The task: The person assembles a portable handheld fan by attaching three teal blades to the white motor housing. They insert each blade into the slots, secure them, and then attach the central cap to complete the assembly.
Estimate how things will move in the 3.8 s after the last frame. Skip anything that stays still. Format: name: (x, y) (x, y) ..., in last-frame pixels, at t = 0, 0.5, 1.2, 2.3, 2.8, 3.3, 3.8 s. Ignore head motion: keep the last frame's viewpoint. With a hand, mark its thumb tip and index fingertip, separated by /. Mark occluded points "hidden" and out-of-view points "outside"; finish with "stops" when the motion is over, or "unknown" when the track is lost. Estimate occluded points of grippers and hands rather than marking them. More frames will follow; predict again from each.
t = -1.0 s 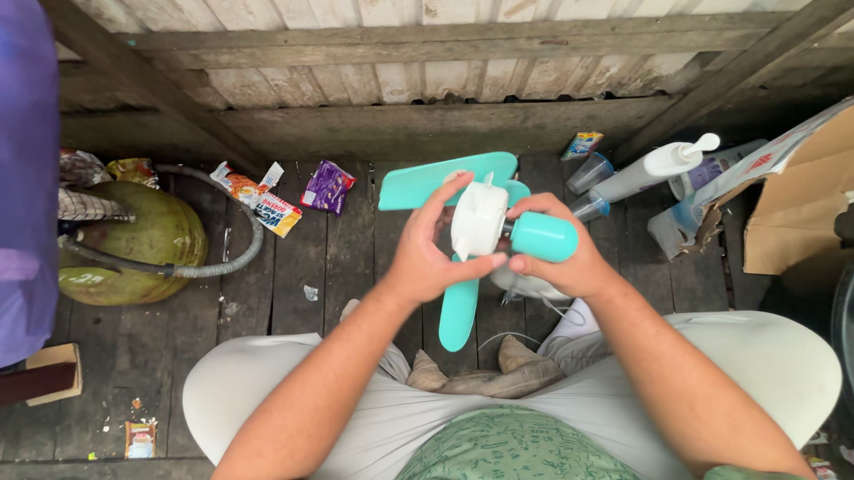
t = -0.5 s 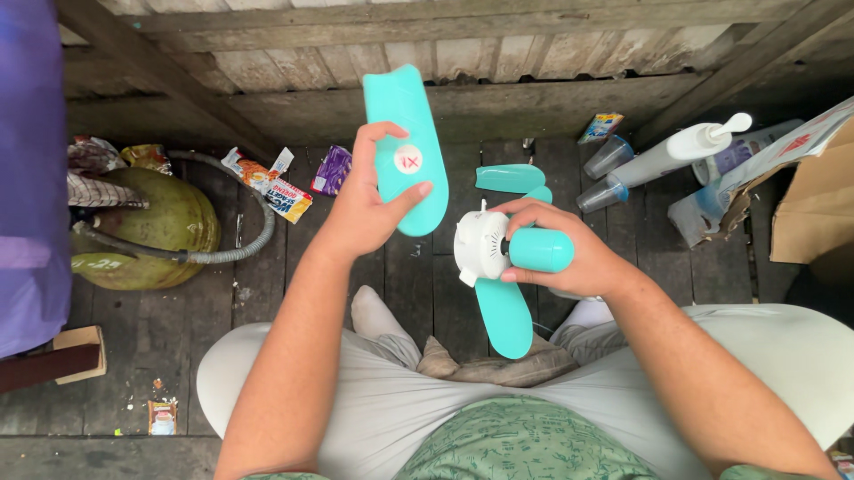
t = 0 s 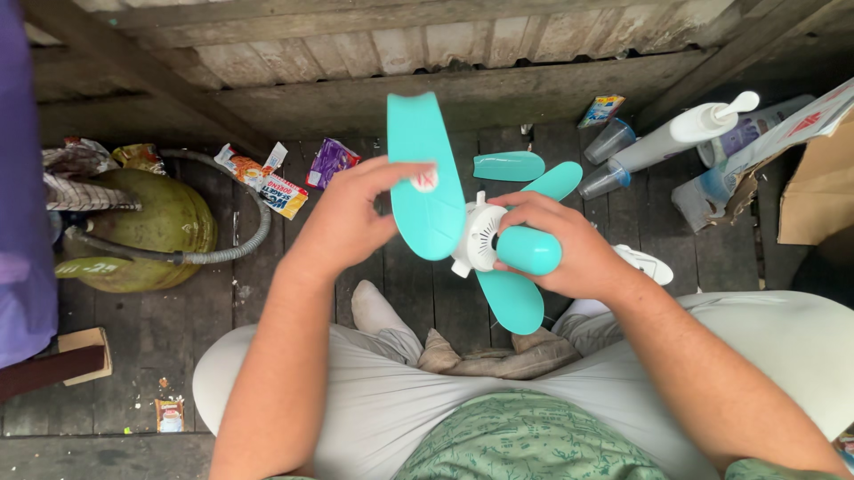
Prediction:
white fan body with teal cap and blades: (486, 237) (457, 253) (451, 258) (451, 269) (452, 271) (469, 252) (467, 211)
teal fan blade with round sticker: (424, 173) (406, 149) (421, 155) (429, 165) (442, 167) (471, 139) (429, 110)
left hand: (412, 211)/(432, 162) (397, 123)/(405, 121) (418, 133)/(417, 137) (429, 144)/(425, 145) (450, 158)/(439, 145) (473, 205)/(475, 201) (458, 179)/(462, 166)
right hand: (498, 271)/(501, 232) (492, 280)/(473, 253) (487, 286)/(466, 260) (485, 290)/(467, 266) (491, 292)/(468, 268) (507, 269)/(485, 247) (481, 254)/(486, 217)

